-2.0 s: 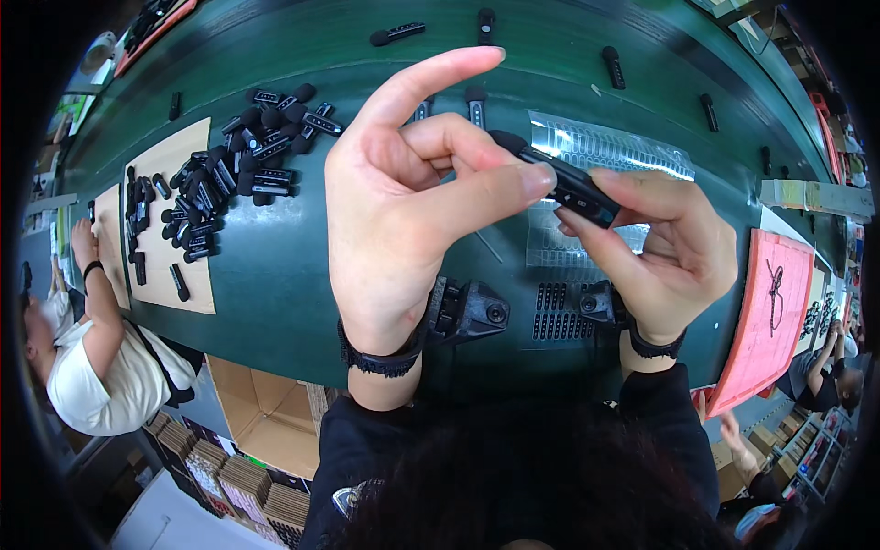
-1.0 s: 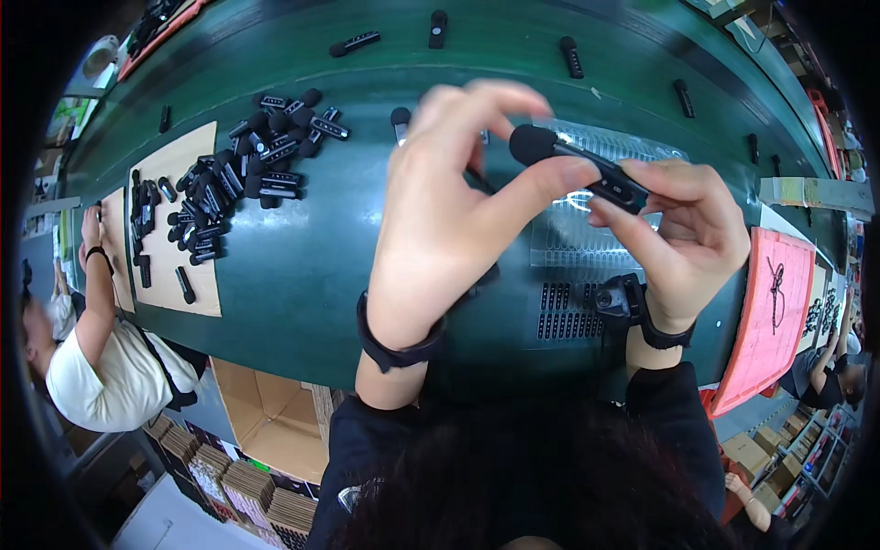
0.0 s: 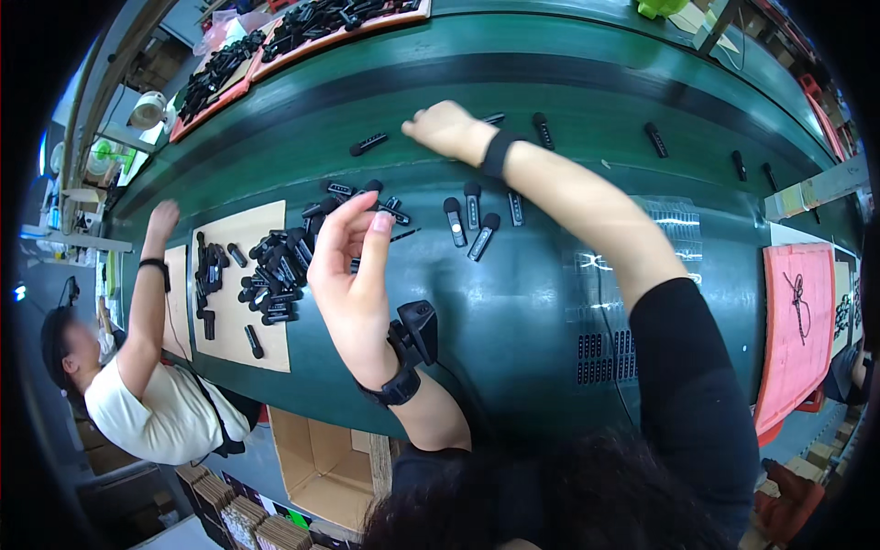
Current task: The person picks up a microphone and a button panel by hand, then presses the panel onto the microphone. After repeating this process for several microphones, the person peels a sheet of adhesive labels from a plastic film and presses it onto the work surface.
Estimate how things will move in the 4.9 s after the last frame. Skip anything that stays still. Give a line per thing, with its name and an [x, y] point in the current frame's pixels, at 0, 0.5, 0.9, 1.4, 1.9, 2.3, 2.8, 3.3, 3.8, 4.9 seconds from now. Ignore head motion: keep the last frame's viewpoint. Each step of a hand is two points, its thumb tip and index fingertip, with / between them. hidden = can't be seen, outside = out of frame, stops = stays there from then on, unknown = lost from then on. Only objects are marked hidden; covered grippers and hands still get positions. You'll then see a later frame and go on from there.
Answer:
black microphone: [501, 158] [480, 168] [499, 246] [502, 244] [506, 238] [501, 197] [511, 164] stops
black microphone: [656, 139] [656, 139] [656, 139] [656, 139] [656, 139] [656, 139] [562, 120] [533, 176] [530, 206] [530, 206]
black microphone: [543, 131] [543, 131] [543, 131] [543, 131] [543, 131] [543, 131] [425, 125] [480, 179] [500, 195] [500, 195]
clear plastic sheet of button panels: [619, 289] [619, 289] [619, 289] [619, 289] [619, 289] [619, 289] [619, 289] [619, 289] [619, 289] [626, 308]
black button panel: [404, 235] [478, 243] [529, 259] [549, 257] [559, 239] hidden hidden hidden hidden hidden
left hand: [386, 216]/[373, 195] [441, 250]/[413, 207] [503, 265]/[442, 224] [515, 262]/[452, 232] [518, 234]/[507, 214] [506, 200]/[498, 184] [451, 139]/[435, 138] [517, 202]/[497, 198] outside [564, 399]/[570, 345]
right hand: [425, 129]/[425, 129] [498, 181]/[501, 155] [551, 270]/[549, 235] [557, 270]/[565, 237] [560, 255]/[564, 219] [535, 202]/[526, 179] [552, 133]/[555, 115] [543, 178]/[546, 137] [688, 278]/[698, 229] [684, 327]/[673, 316]

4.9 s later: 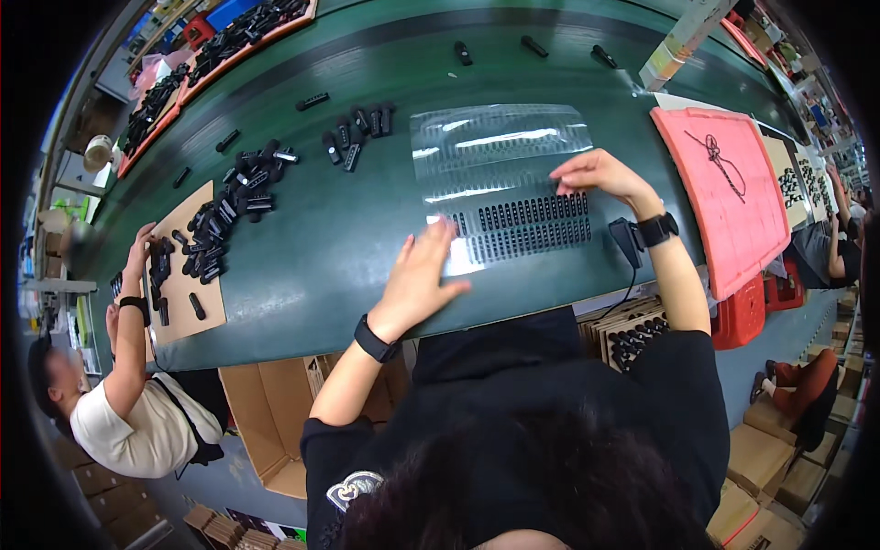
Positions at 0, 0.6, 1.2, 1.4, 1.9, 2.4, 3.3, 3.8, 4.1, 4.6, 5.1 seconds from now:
black microphone: [463, 52] [463, 52] [463, 52] [463, 52] [463, 52] [463, 52] [463, 52] [463, 52] [324, 87] hidden hidden
black microphone: [533, 45] [533, 45] [533, 45] [533, 45] [533, 45] [533, 45] [533, 45] [533, 45] [533, 45] [533, 45] [384, 60]
black microphone: [604, 56] [604, 56] [604, 56] [604, 56] [604, 56] [604, 56] [604, 56] [604, 56] [604, 56] [467, 57] [546, 60]
clear plastic sheet of button panels: [506, 188] [500, 277] [498, 267] [494, 261] [486, 250] [471, 247] [476, 237] [512, 195] [496, 202] [498, 216] [498, 216]
left hand: [463, 281]/[446, 222] [422, 310]/[428, 295] [441, 322]/[439, 318] [438, 312]/[434, 313] [432, 303]/[428, 313] [553, 341]/[544, 287] [445, 347]/[410, 308] [362, 181]/[366, 151] [330, 89]/[320, 90] [377, 61]/[351, 73] [385, 65]/[363, 82]
right hand: [564, 181]/[551, 178] [588, 263]/[575, 258] [566, 281]/[562, 275] [562, 267]/[559, 264] [537, 268]/[558, 255] [529, 269]/[550, 246] [571, 256]/[564, 238] [613, 171]/[607, 171] [573, 163]/[588, 165] [461, 63]/[482, 62] [550, 63]/[565, 58]

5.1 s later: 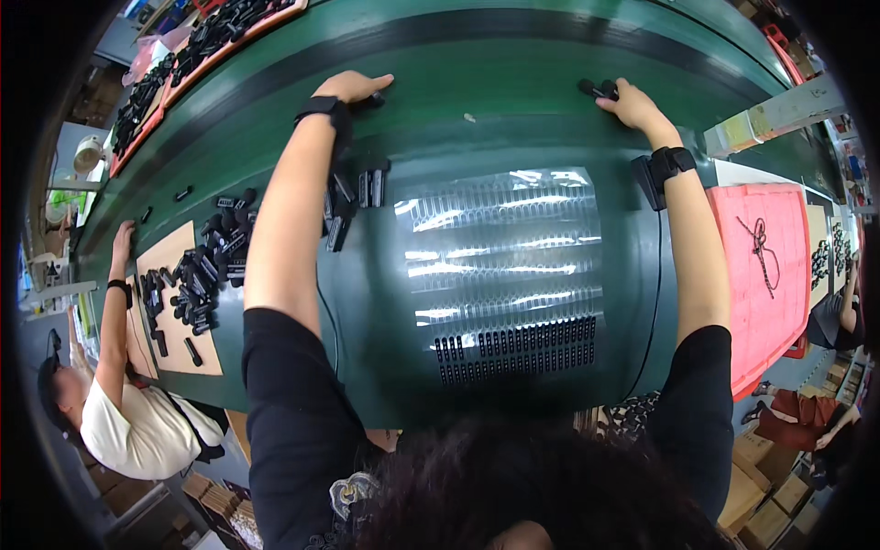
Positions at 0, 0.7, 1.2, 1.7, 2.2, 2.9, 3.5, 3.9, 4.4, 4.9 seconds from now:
black microphone: [371, 99] [398, 144] [417, 179] stops
black microphone: [591, 89] [482, 182] [459, 182] stops
black microphone: [609, 91] [561, 136] [506, 190] [506, 190] [518, 179] [436, 247] [436, 258] [444, 248] [416, 219] [475, 79]
black button panel: hidden hidden hidden hidden hidden [474, 259] [501, 270] [515, 257] [465, 207] hidden
black button panel: hidden hidden hidden hidden hidden [393, 147] [413, 145] [394, 134] [387, 114] [210, 142]
black button panel: hidden hidden hidden hidden [485, 356] [441, 297] [462, 309] [428, 256] [445, 261] [322, 229]
left hand: [384, 79]/[357, 100] [450, 233]/[455, 201] [497, 336]/[497, 328] [501, 340]/[502, 334] [479, 344]/[484, 322] [422, 253]/[381, 163] [450, 259]/[402, 162] [460, 239]/[397, 144] [440, 216]/[384, 133] [304, 203]/[222, 158]
right hand: [596, 94]/[614, 87] [487, 192]/[497, 165] [507, 266]/[522, 235] [509, 264]/[524, 233] [534, 174]/[522, 155] [490, 268]/[512, 232] [498, 278]/[524, 249] [504, 268]/[529, 238] [485, 205]/[473, 178] [491, 75]/[487, 61]

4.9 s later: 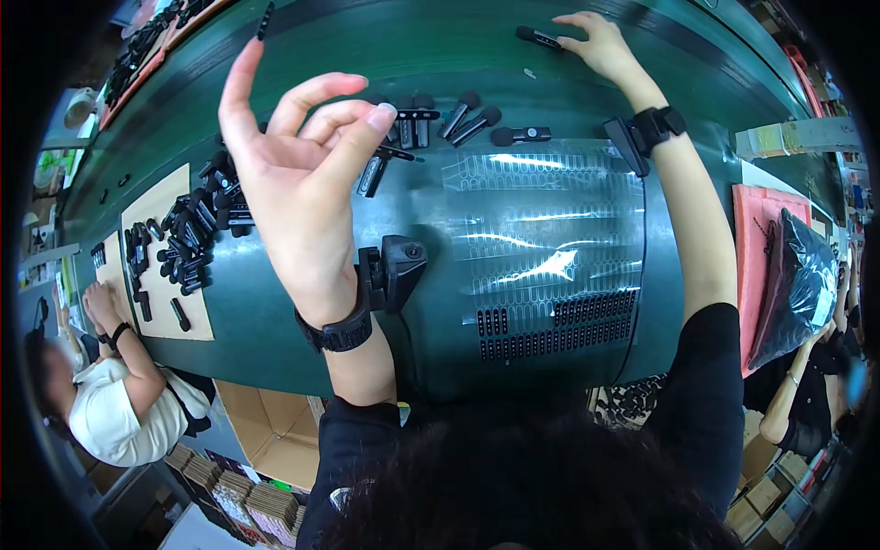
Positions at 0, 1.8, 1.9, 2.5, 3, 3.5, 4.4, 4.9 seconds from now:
black microphone: [476, 126] [476, 126] [476, 126] [476, 126] [476, 126] [454, 135] [503, 174] [521, 162]
black microphone: [521, 135] [578, 212] [581, 212] [530, 185] [524, 43] [451, 45] stops
black microphone: [540, 39] [467, 51] stops
black button panel: [265, 21] hidden hidden [480, 31] [400, 92] [396, 135] [568, 201] [593, 214]
black button panel: [399, 154] [612, 238] [615, 239] [570, 185] hidden hidden hidden hidden
left hand: [384, 115]/[270, 50] [564, 230]/[407, 56] [567, 229]/[410, 54] [556, 185]/[490, 56] [389, 102]/[364, 82] [356, 135]/[343, 129] [513, 188]/[482, 208] [530, 196]/[502, 222]
right hand: [553, 38]/[550, 25] [580, 236]/[585, 178] [581, 235]/[588, 178] [574, 210]/[563, 154] [547, 43]/[539, 30] [466, 140]/[451, 122] [539, 218]/[560, 155] [553, 235]/[570, 161]

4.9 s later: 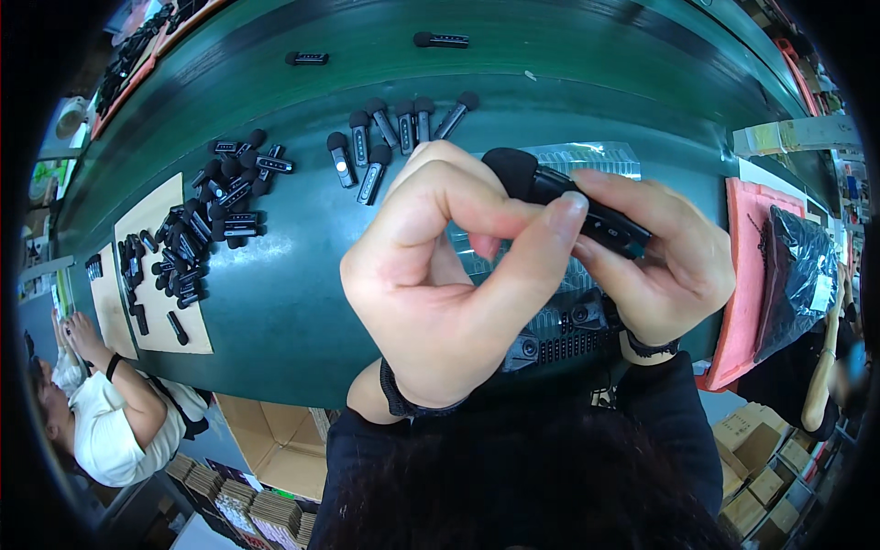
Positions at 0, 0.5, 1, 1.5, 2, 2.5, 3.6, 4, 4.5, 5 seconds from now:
black microphone: [455, 115] [455, 115] [455, 115] [455, 115] [458, 107] [504, 216] [492, 272] [491, 212] [551, 48] hidden
black microphone: [568, 202] [492, 322] [446, 134] [512, 42] [373, 67] stops
clear plastic sheet of button panels: [571, 268] [571, 268] [571, 268] [571, 268] [571, 268] [571, 268] [571, 268] [571, 268] [571, 268] [582, 298]
black button panel: [609, 231] [622, 216] [520, 118] hidden hidden hidden hidden hidden hidden hidden
black button panel: hidden [465, 218] [385, 167] [326, 133] [388, 175] [551, 233] [574, 233] [553, 174] hidden hidden
left hand: [546, 213]/[520, 242] [540, 164]/[513, 156] [501, 130]/[475, 96] [323, 144]/[273, 100] [348, 201]/[262, 138] [489, 246]/[422, 169] [516, 201]/[503, 159] [535, 169]/[521, 144] [514, 239]/[513, 216] [512, 322]/[524, 301]
right hand: [565, 249]/[586, 176] [581, 236]/[600, 169] [541, 114]/[516, 85] [514, 42]/[520, 26] [474, 128]/[465, 107] [542, 215]/[548, 165] [553, 242]/[569, 188] [558, 190]/[553, 152] [554, 29]/[550, 38] [552, 360]/[530, 294]

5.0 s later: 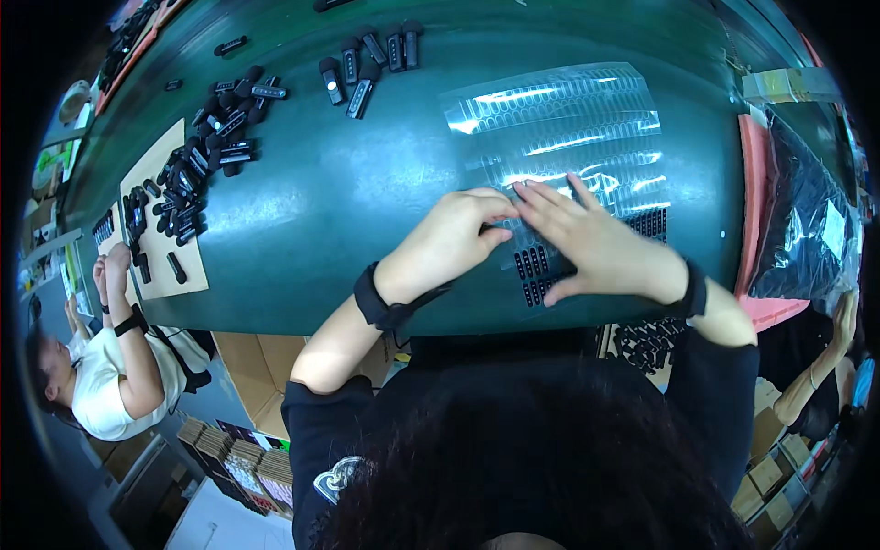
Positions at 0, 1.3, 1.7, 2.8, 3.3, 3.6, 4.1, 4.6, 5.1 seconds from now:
black microphone: [411, 45] [411, 45] [411, 45] [394, 54] [478, 43] [483, 69] [472, 71] [487, 77] [485, 51]
clear plastic sheet of button panels: [567, 179] [571, 187] [564, 178] [515, 144] stops
black button panel: hidden hidden hidden [244, 59] [399, 42] [478, 57] [516, 87] [528, 98] [510, 53]
black button panel: hidden hidden hidden [213, 21] outside outside outside outside hidden
black button panel: hidden hidden hidden [225, 29] outside outside outside outside outside
left hand: [505, 236]/[517, 215] [519, 260]/[523, 243] [512, 250]/[519, 231] [226, 93]/[169, 55] [365, 73]/outside [432, 77]/outside [449, 88]/outside [450, 83]/outside [447, 27]/outside
right hand: [550, 282]/[523, 204] [519, 275]/[511, 186] [518, 274]/[510, 182] [420, 64]/[402, 61] [493, 65]/[487, 9] [493, 112]/[513, 45] [505, 136]/[517, 65] [514, 125]/[527, 64] [545, 63]/[517, 25]

